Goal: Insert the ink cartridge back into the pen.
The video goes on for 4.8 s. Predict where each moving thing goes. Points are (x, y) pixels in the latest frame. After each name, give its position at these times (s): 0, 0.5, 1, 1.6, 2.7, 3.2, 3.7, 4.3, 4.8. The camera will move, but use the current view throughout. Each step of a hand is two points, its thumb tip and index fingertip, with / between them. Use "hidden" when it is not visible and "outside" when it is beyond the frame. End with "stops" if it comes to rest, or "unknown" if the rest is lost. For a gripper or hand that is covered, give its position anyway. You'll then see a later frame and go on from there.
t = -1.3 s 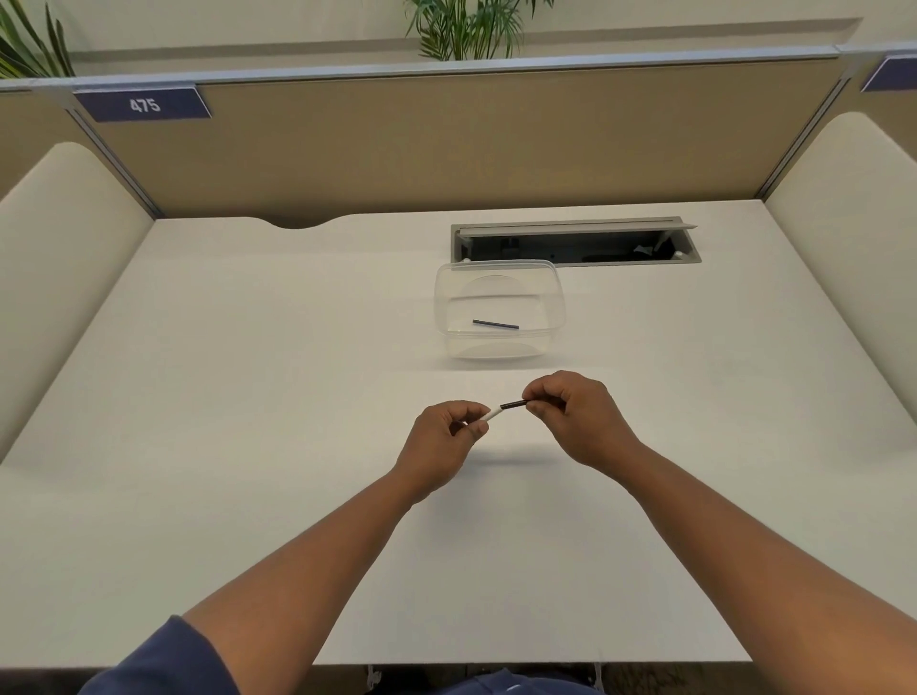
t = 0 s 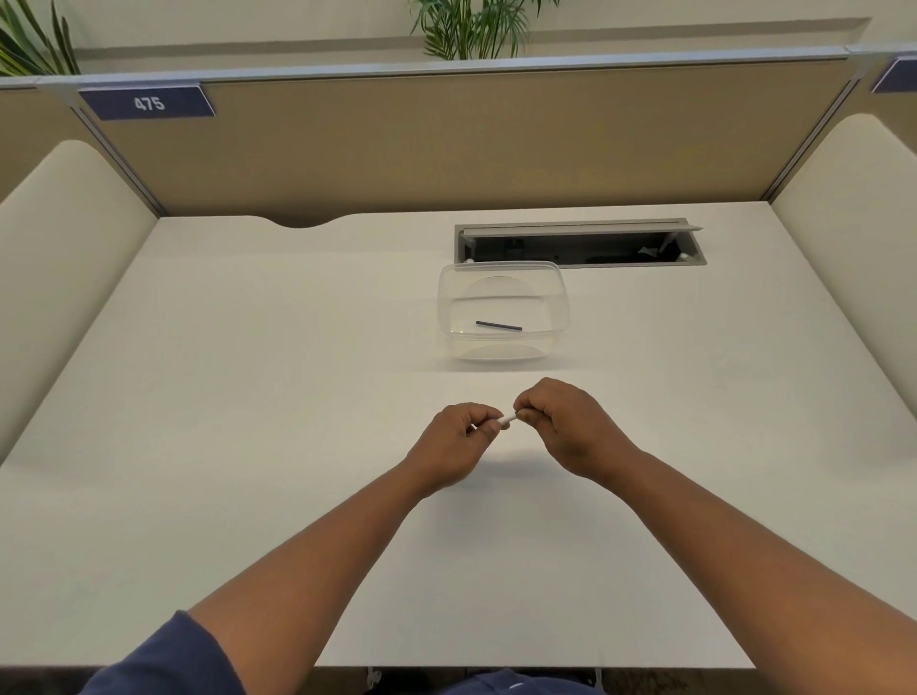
left hand: (496, 421)/(508, 427) (500, 424)/(506, 444) (500, 424)/(503, 436) (500, 421)/(502, 450) (507, 420)/(505, 452) (509, 424)/(496, 445) (504, 414)/(502, 443) (508, 420)/(506, 446) (506, 413)/(505, 434)
right hand: (524, 411)/(520, 417) (525, 419)/(528, 431) (519, 418)/(526, 445) (524, 425)/(522, 425) (531, 426)/(529, 426) (528, 431)/(530, 447) (526, 416)/(520, 416) (528, 420)/(531, 437) (531, 418)/(526, 422)

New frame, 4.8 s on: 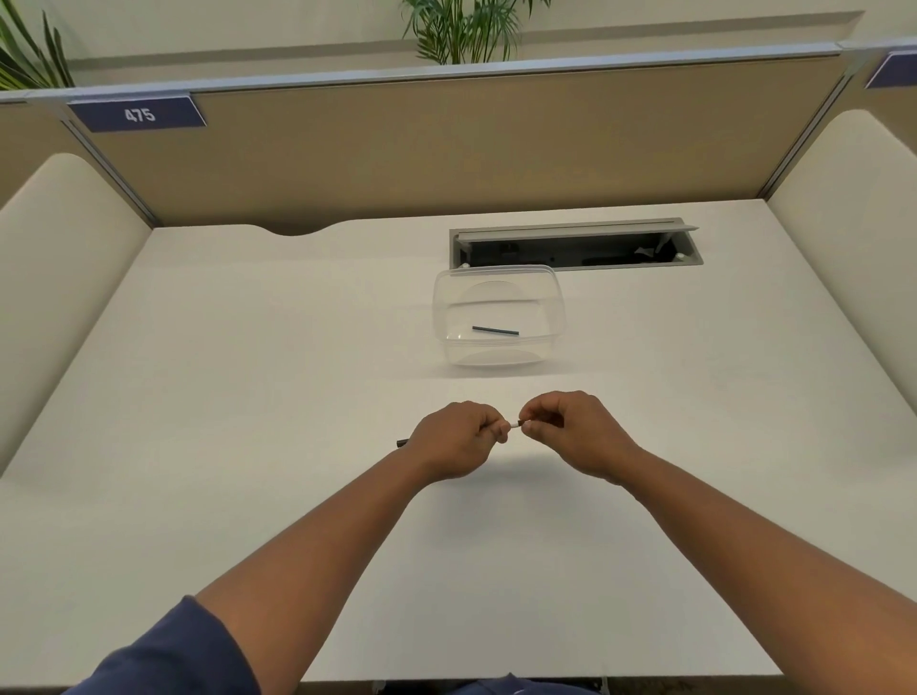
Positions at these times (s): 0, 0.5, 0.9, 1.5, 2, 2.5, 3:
white pen with black clip: (480, 431) (481, 432) (482, 436) (495, 443) (506, 427) (509, 437) (508, 437)
left hand: (503, 420)/(503, 441) (505, 422)/(506, 443) (510, 434)/(486, 454) (513, 446)/(502, 434) (449, 430)/(465, 417) (453, 440)/(469, 436) (454, 443)/(467, 433)
right hand: (529, 425)/(524, 430) (526, 426)/(523, 433) (533, 442)/(530, 455) (528, 445)/(528, 456) (556, 428)/(556, 437) (562, 434)/(553, 435) (556, 436)/(552, 438)

